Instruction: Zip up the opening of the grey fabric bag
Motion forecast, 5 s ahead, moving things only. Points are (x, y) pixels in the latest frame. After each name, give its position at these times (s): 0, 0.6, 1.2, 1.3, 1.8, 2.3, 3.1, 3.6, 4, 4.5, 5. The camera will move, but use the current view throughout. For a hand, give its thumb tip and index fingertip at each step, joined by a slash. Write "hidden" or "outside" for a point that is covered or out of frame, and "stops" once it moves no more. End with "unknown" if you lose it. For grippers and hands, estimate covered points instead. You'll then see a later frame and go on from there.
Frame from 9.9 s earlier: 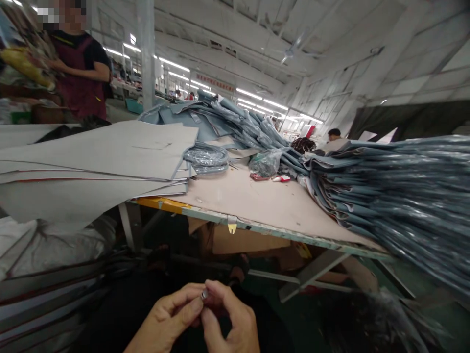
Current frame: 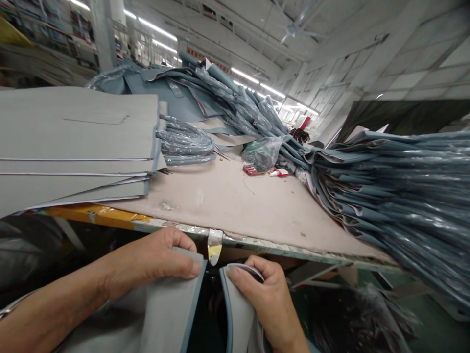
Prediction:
grey fabric bag with blue zipper: (187, 316) (191, 310) (196, 310) (196, 311) (194, 316) (197, 320) (198, 311) (192, 307) (193, 308) (194, 303) (196, 299)
left hand: (203, 270)/(187, 272) (204, 274)/(191, 275) (209, 269)/(197, 271) (209, 267)/(198, 270) (210, 266)/(198, 270) (212, 265)/(193, 272) (210, 269)/(192, 279) (204, 267)/(190, 273) (204, 269)/(194, 271) (209, 260)/(199, 262) (208, 258)/(195, 265)
right hand: (231, 270)/(243, 289) (227, 267)/(237, 285) (225, 264)/(237, 284) (225, 262)/(238, 284) stops

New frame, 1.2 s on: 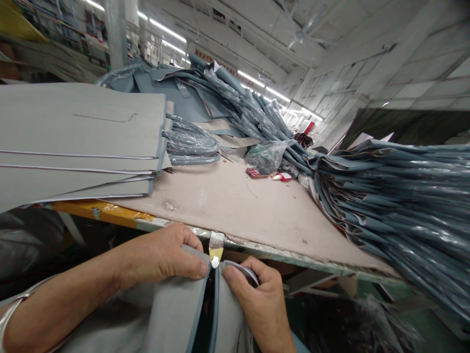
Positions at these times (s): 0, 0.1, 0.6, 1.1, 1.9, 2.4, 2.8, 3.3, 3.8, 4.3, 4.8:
grey fabric bag with blue zipper: (195, 314) (195, 315) (193, 320) (196, 325) (197, 315) (191, 311) (192, 311) (194, 307) (195, 302) (194, 293) (195, 295)
left hand: (211, 272)/(197, 274) (210, 270)/(199, 272) (211, 269)/(198, 272) (213, 269)/(193, 274) (211, 272)/(192, 281) (205, 270)/(190, 275) (206, 272)/(194, 273) (210, 263)/(200, 264) (210, 261)/(196, 267) (210, 253)/(200, 248) (212, 260)/(197, 266)
right hand: (226, 267)/(237, 289) (226, 266)/(237, 288) (225, 266)/(236, 287) (226, 264)/(236, 285) (228, 263)/(237, 286) (227, 264)/(236, 286) (227, 264)/(236, 285) (228, 264)/(239, 285) (227, 264)/(238, 285) (228, 256)/(230, 278) (219, 264)/(225, 283)

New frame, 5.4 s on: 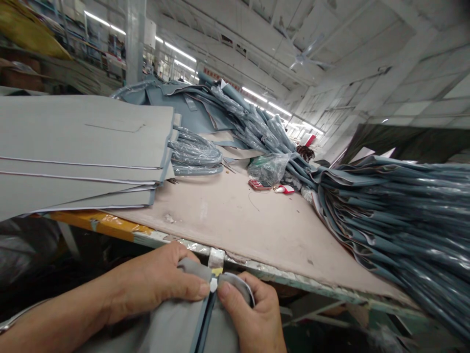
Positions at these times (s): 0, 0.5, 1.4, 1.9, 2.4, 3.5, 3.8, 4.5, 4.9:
left hand: (213, 289)/(193, 291) (200, 295)/(198, 292) (198, 298)/(192, 290) (202, 291)/(194, 288) (210, 287)/(195, 289) (200, 294)/(200, 287) (198, 293)/(201, 289) (198, 294)/(197, 293) (203, 290)/(195, 289)
right hand: (221, 284)/(223, 303) (221, 292)/(228, 310) (222, 297)/(227, 313) (219, 290)/(229, 309) (218, 284)/(228, 306) (215, 292)/(232, 313) (216, 293)/(231, 315) (218, 297)/(231, 315) (218, 297)/(232, 316)

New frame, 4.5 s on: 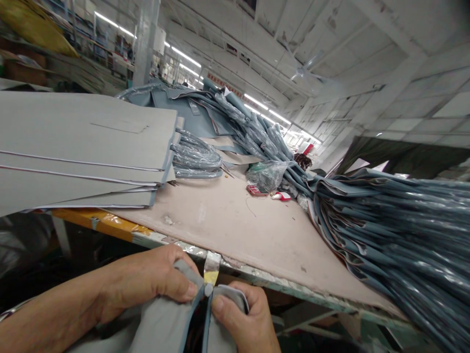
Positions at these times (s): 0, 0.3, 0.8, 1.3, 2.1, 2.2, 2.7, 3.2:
grey fabric bag with blue zipper: (182, 326) (184, 324) (184, 325) (187, 324) (190, 321) (189, 321) (187, 316) (187, 271)
right hand: (213, 299)/(225, 319) (213, 300)/(225, 319) (216, 298)/(225, 316) (215, 295)/(224, 314) (216, 280)/(221, 306) (216, 282)/(222, 308) (228, 274)/(230, 292) (267, 192)/(265, 193)

